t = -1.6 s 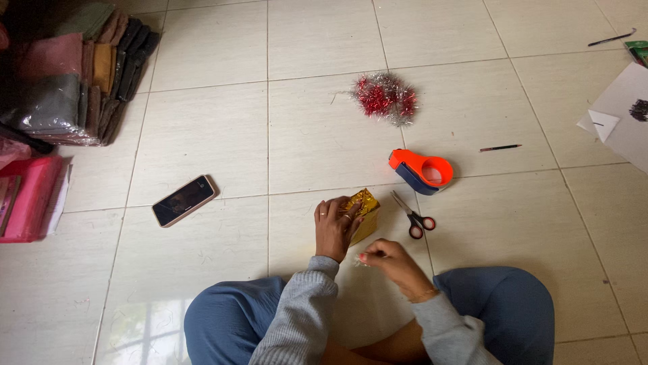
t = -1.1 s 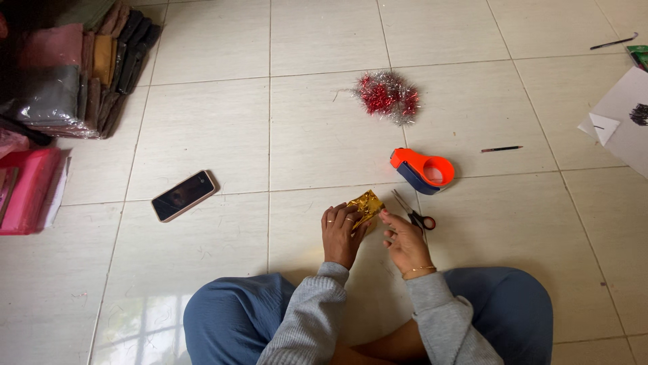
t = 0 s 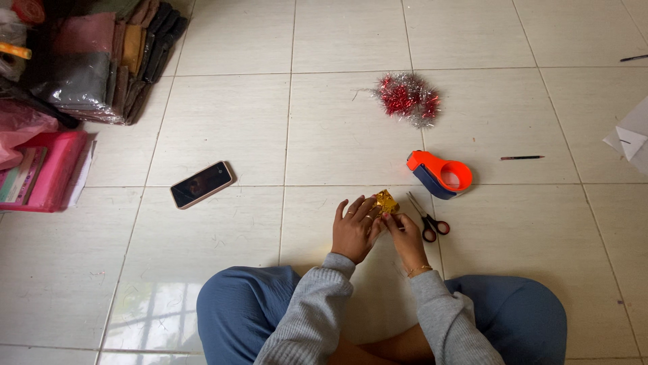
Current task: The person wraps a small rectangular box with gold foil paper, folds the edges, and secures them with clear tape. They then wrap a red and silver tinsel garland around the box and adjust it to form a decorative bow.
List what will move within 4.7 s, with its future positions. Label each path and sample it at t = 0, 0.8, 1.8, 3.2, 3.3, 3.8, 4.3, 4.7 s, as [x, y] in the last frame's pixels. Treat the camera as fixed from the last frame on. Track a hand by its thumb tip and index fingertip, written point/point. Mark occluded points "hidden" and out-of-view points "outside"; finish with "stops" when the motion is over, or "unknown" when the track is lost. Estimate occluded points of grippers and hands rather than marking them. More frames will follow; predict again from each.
gold foil wrapped box: [381, 206] [374, 191] [383, 185] [389, 207] [389, 209] [391, 215] [394, 218] [395, 224]
piece of clear tape: hidden hidden hidden [453, 144] [447, 149] [437, 157] stops
left hand: [380, 220]/[378, 206] [354, 185]/[335, 169] [375, 195]/[346, 167] [354, 197]/[349, 174] [353, 193]/[351, 176] [353, 194]/[354, 184] [355, 193]/[356, 185] [375, 198]/[372, 187]
right hand: [388, 216]/[384, 220] [396, 214]/[380, 214] [380, 208]/[377, 206] [413, 204]/[446, 155] [417, 200]/[440, 159] [426, 192]/[432, 165] [424, 185]/[435, 160] [421, 183]/[436, 164]

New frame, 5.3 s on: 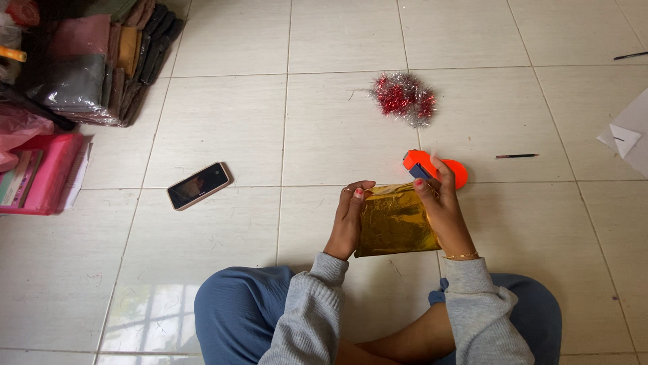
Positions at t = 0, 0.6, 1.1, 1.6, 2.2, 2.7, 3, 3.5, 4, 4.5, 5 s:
gold foil wrapped box: [395, 220] [386, 204] [381, 201] [373, 193] [371, 183] [370, 192] [372, 190] [367, 183] [379, 190] [378, 186] [378, 177]
piece of clear tape: [433, 153] [441, 159] [436, 151] [442, 151] [450, 150] [430, 183] [449, 155] [445, 151] [448, 155] [461, 149] [459, 150]
left hand: [357, 190]/[370, 185] [353, 198]/[344, 184] [341, 187]/[328, 176] [347, 188]/[354, 189] [349, 195]/[342, 173] [344, 187]/[363, 187] [345, 189]/[362, 187] [361, 212]/[340, 179] [349, 192]/[343, 167] [359, 195]/[341, 178] [372, 202]/[338, 170]
right hand: [418, 182]/[431, 160] [439, 180]/[439, 164] [409, 209]/[436, 158] [409, 214]/[445, 156] [410, 211]/[448, 157] [447, 187]/[444, 182] [420, 193]/[442, 159] [420, 198]/[442, 158] [409, 213]/[446, 159] [405, 220]/[454, 161] [392, 225]/[450, 166]

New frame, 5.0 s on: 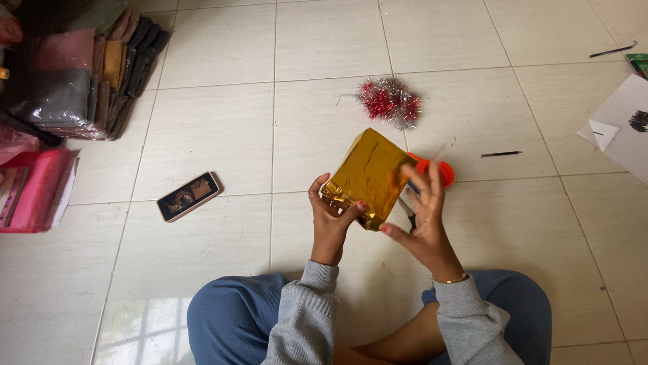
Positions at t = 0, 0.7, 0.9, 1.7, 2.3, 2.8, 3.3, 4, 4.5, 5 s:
gold foil wrapped box: [368, 178] [372, 188] [383, 191] [371, 183] [378, 188] [382, 189] [382, 191] [366, 181] stops
piece of clear tape: [444, 150] [465, 141] [465, 138] [435, 183] [455, 133] [455, 140] [445, 142] [416, 186] [426, 141] [411, 192]
left hand: [362, 204]/[327, 174] [363, 215]/[338, 177] [370, 217]/[337, 179] [362, 206]/[342, 199] [367, 210]/[350, 206] [375, 209]/[388, 189] [373, 213]/[388, 194] [363, 207]/[357, 200] [367, 210]/[363, 198] [371, 212]/[357, 213]
right hand: [382, 226]/[437, 165] [411, 200]/[459, 152] [409, 203]/[459, 151] [445, 193]/[437, 190] [410, 186]/[449, 147] [418, 178]/[449, 152] [415, 180]/[441, 151] [429, 187]/[427, 188] [427, 184]/[433, 156] [420, 193]/[417, 191]

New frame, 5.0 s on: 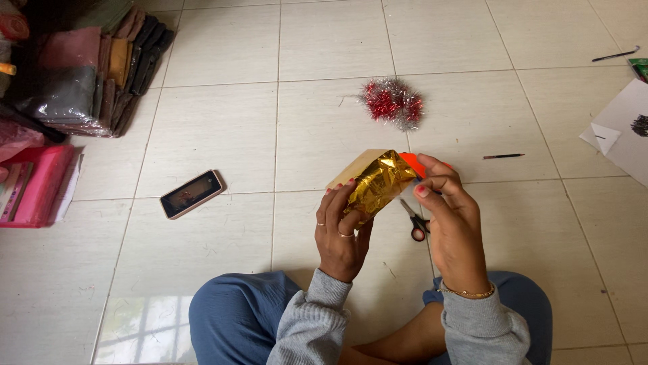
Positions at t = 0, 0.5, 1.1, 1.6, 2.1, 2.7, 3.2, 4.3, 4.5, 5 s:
gold foil wrapped box: [373, 182] [375, 186] [375, 188] [377, 194] [372, 184] [364, 199] [351, 207] [357, 212] [357, 210] [364, 209]
orange and blue tape dispenser: [416, 166] [416, 166] [416, 166] [416, 166] [423, 175] [440, 182] [471, 188] stops
piece of clear tape: [413, 190] [398, 189] [393, 190] [389, 191] hidden hidden hidden hidden hidden hidden
left hand: [373, 210]/[360, 211] [376, 210]/[358, 209] [379, 212]/[365, 205] [373, 217]/[386, 201] [363, 208]/[366, 185] [360, 232]/[365, 213] [332, 221]/[338, 225] [330, 219]/[330, 216] [330, 220]/[330, 216] [322, 206]/[327, 216]
right hand: [423, 191]/[419, 190] [400, 199]/[401, 204] [394, 197]/[405, 196] [391, 193]/[413, 195] [395, 208]/[423, 181] [427, 204]/[436, 180] [378, 197]/[377, 202] [390, 224]/[388, 215] [388, 225]/[385, 218] [404, 212]/[398, 206]

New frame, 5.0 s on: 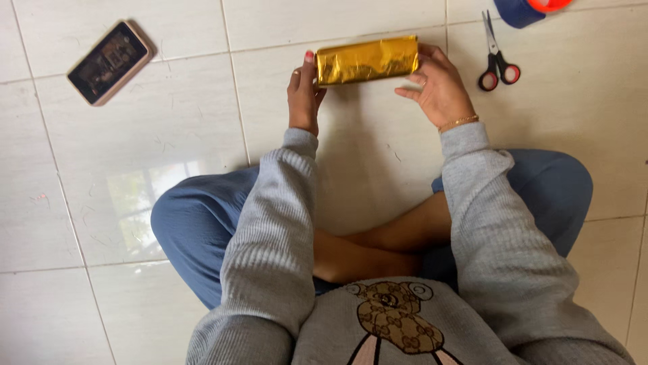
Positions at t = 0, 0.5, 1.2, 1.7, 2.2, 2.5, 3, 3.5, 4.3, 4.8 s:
gold foil wrapped box: [367, 61] [364, 65] [363, 22] [373, 23] [365, 54] [365, 54] [365, 54] [365, 54] outside [360, 18]
red and silver tinsel garland: outside outside outside outside outside outside outside outside [319, 40] outside
left hand: [307, 57]/[316, 70] [329, 87]/[317, 66] [325, 19]/[313, 13] [364, 34]/[330, 8] outside outside outside outside [361, 110]/[356, 100] [377, 123]/[372, 118]
right hand: [424, 57]/[416, 47] [400, 86]/[403, 57] [412, 12]/[413, 6] outside outside outside outside outside [399, 51]/outside [382, 59]/outside

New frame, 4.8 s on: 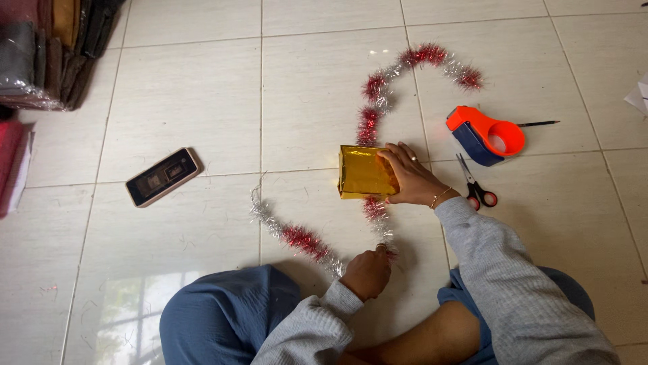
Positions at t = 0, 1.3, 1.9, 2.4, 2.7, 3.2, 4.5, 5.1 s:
gold foil wrapped box: [369, 172] [380, 171] [371, 179] stops
red and silver tinsel garland: [369, 134] [381, 132] [381, 157] [386, 188] [385, 189] [369, 210] [371, 183] [382, 168]
left hand: [385, 260]/[379, 254] [378, 202]/[380, 176] [349, 198]/[347, 172] [324, 204]/[324, 196] [324, 205]/[322, 207] [346, 169]/[341, 166] [348, 189]/[339, 170] [380, 213]/[352, 196]
right hand: [388, 203]/[379, 152] [396, 83]/[396, 80] [401, 191]/[401, 174] [392, 277]/[383, 282] [354, 278]/[358, 249] [379, 329]/[357, 328] [370, 166]/[369, 162] [393, 143]/[395, 131]

